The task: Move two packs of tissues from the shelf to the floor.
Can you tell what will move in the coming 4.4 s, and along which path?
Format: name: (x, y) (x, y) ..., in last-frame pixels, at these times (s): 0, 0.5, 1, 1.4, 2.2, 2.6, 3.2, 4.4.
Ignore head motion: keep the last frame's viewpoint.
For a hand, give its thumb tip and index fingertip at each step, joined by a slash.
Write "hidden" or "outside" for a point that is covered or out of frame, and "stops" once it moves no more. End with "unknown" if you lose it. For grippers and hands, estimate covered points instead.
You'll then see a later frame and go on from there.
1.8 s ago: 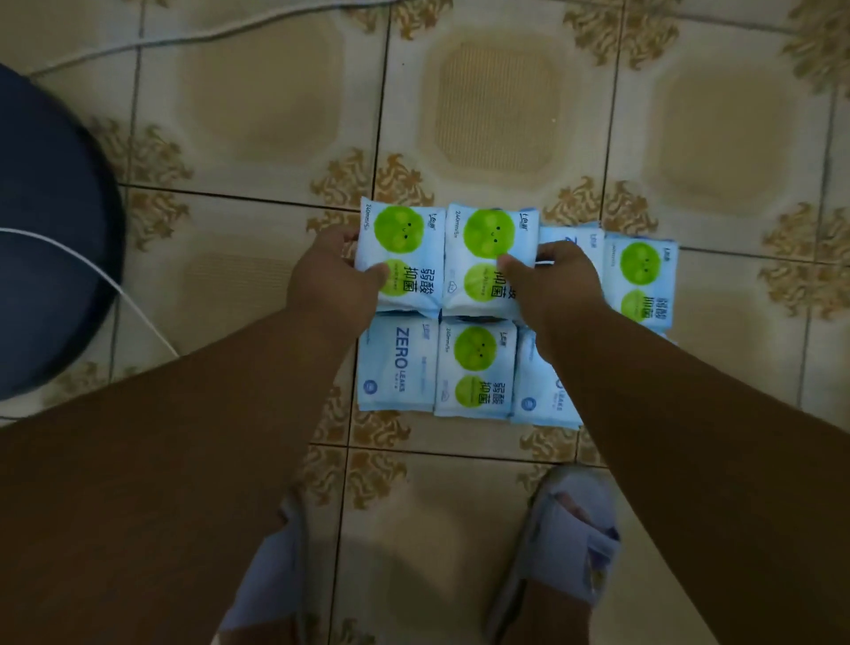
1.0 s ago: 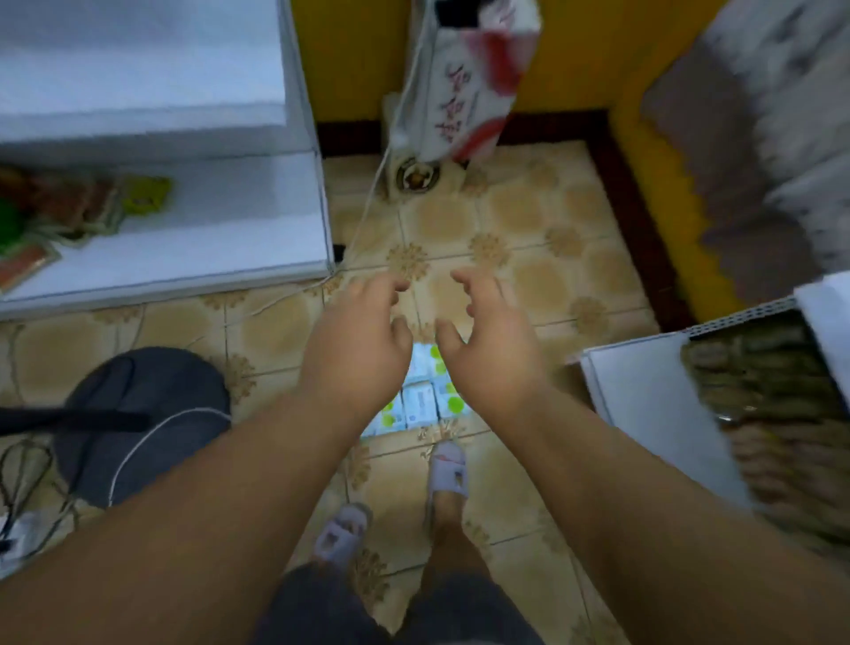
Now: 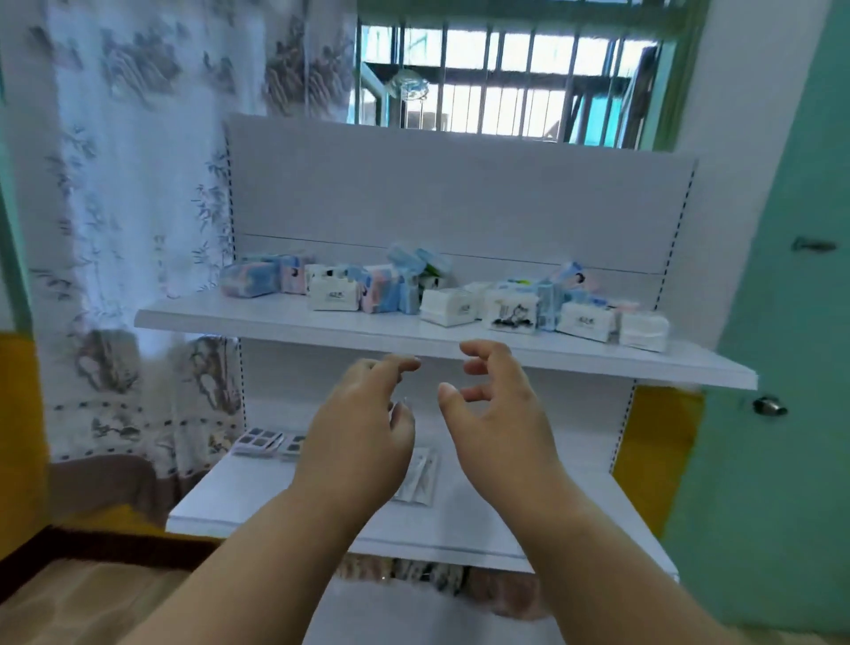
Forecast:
blue tissue pack with green circles: (405, 258) (405, 258) (405, 258) (418, 262) (315, 257) (72, 371) outside outside
blue tissue pack with green circles: (433, 261) (433, 261) (433, 261) (434, 259) (363, 252) (162, 343) outside outside
left hand: (403, 397)/(418, 353) (401, 312)/(410, 283) (411, 262)/(411, 247) (420, 238)/(402, 236) (305, 264)/(285, 250) (61, 388)/(7, 368) outside outside
right hand: (442, 381)/(457, 340) (416, 315)/(431, 286) (426, 262)/(435, 250) (434, 250)/(437, 254) (370, 259)/(379, 262) (159, 356)/(174, 347) outside outside

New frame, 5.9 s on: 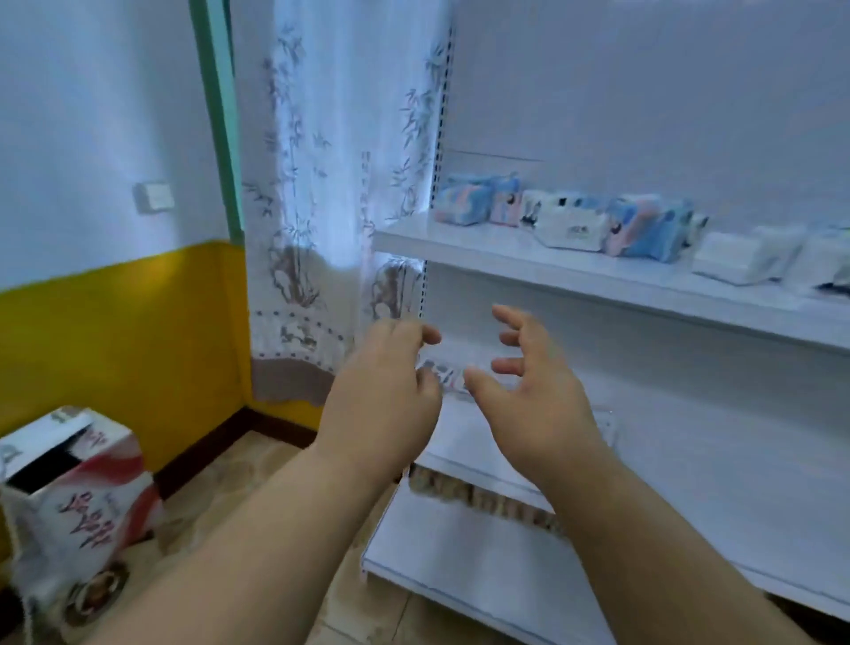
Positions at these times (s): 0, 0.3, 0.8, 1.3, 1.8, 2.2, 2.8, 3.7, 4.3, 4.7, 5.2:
blue ZERO tissue pack: outside outside outside outside outside outside (830, 183) (351, 544) outside outside outside
blue tissue pack with green circles: outside outside outside outside outside outside outside (436, 473) outside outside outside
left hand: (427, 360)/(437, 327) (709, 371)/(726, 333) outside outside outside outside (802, 172)/(794, 167) (338, 534)/(304, 537) outside outside outside
right hand: (466, 364)/(491, 299) (794, 381)/(832, 301) outside outside outside outside outside (419, 441)/(415, 410) outside outside outside

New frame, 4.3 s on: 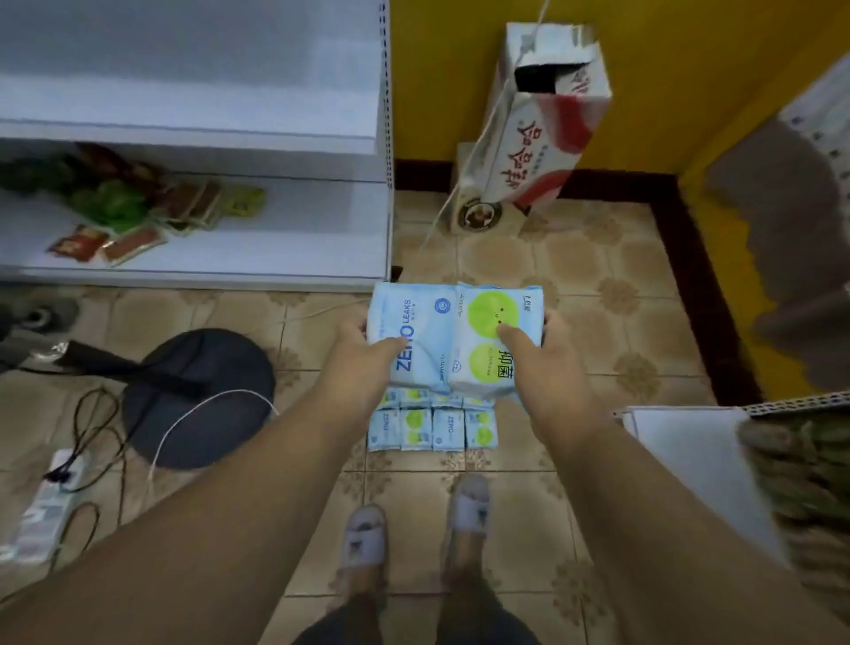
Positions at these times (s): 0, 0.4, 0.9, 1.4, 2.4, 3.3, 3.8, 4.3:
blue ZERO tissue pack: (412, 335) (377, 416) (383, 432) (395, 424) stops
blue tissue pack with green circles: (495, 338) (421, 414) (415, 429) stops
left hand: (405, 333)/(383, 326) (374, 417)/(363, 414) (376, 434)/(366, 429) (398, 414)/(396, 386) unknown
right hand: (505, 323)/(511, 313) (423, 411)/(430, 411) (420, 425)/(425, 432) (412, 401)/(417, 372) unknown

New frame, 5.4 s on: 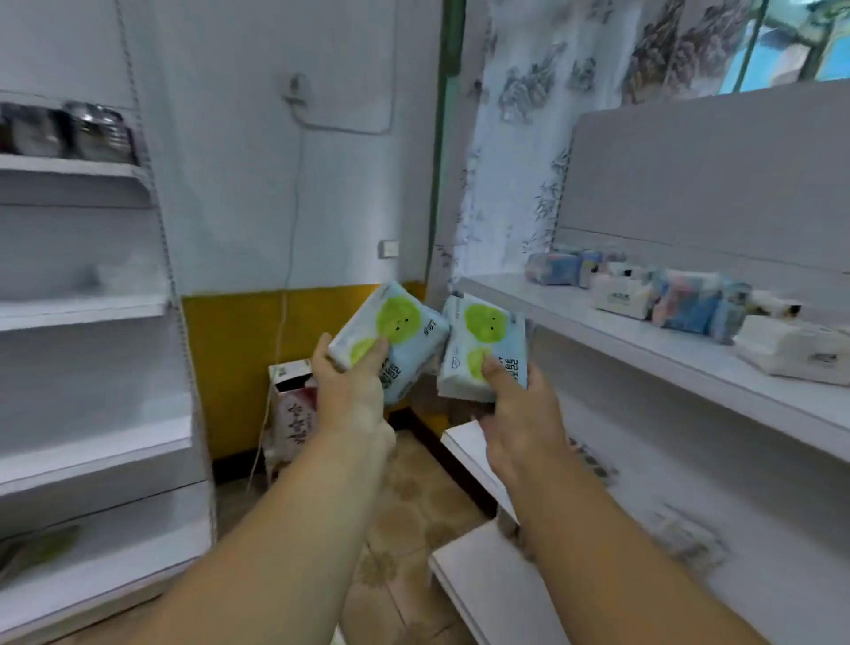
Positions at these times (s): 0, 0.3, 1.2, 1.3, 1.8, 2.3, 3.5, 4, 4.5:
blue tissue pack with green circles: (389, 342) (228, 382) (262, 540) (270, 569) outside stops
blue tissue pack with green circles: (483, 348) (319, 368) (304, 523) (310, 550) (321, 642) stops
left hand: (385, 333)/(340, 332) (223, 376)/(201, 390) (261, 536)/(253, 545) (269, 565)/(261, 577) outside (288, 593)/(289, 583) (447, 340)/(464, 329) (612, 354)/(634, 340) (785, 336)/(806, 319)
right hand: (481, 358)/(492, 351) (303, 378)/(328, 377) (304, 521)/(308, 519) (310, 548)/(311, 546) (322, 643)/(329, 638) (300, 582)/(310, 570) (458, 343)/(479, 320) (635, 359)/(660, 328) (811, 357)/outside

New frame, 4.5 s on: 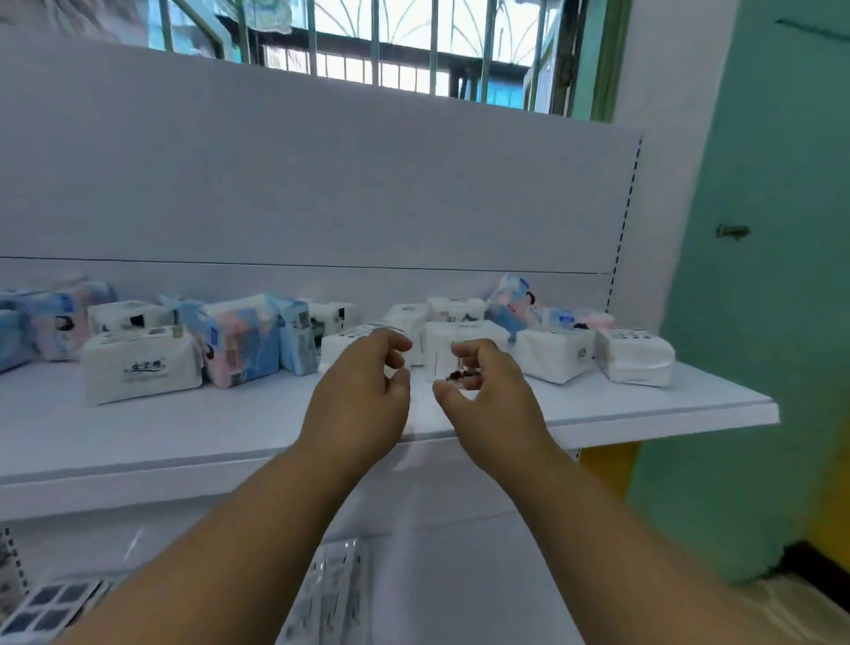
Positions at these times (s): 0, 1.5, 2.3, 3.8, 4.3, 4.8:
white tissue pack with ink cat drawing: (349, 346) (223, 486) hidden hidden hidden hidden
white tissue pack with ink cat drawing: (462, 346) (394, 462) hidden hidden hidden hidden
left hand: (405, 363)/(411, 337) (150, 466)/(170, 439) unknown
right hand: (434, 376)/(450, 342) (375, 438)/(361, 417) unknown

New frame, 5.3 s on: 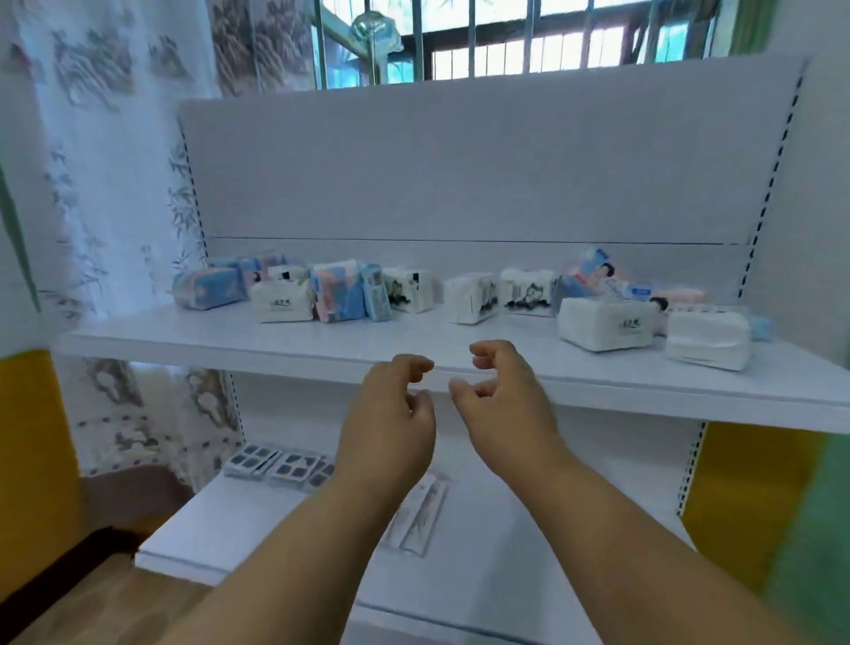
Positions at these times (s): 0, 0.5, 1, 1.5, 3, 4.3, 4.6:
white tissue pack with ink cat drawing: (470, 298) (470, 298) (484, 287) (406, 261) outside outside outside
white tissue pack with ink cat drawing: (529, 291) (529, 291) (519, 280) (476, 256) outside outside outside
left hand: (420, 385)/(429, 357) (484, 287)/(479, 268) (483, 293)/(465, 270) (413, 251)/(385, 253) outside outside outside
right hand: (455, 378)/(469, 343) (499, 284)/(512, 263) (525, 289)/(525, 273) (476, 234)/(495, 242) outside outside outside

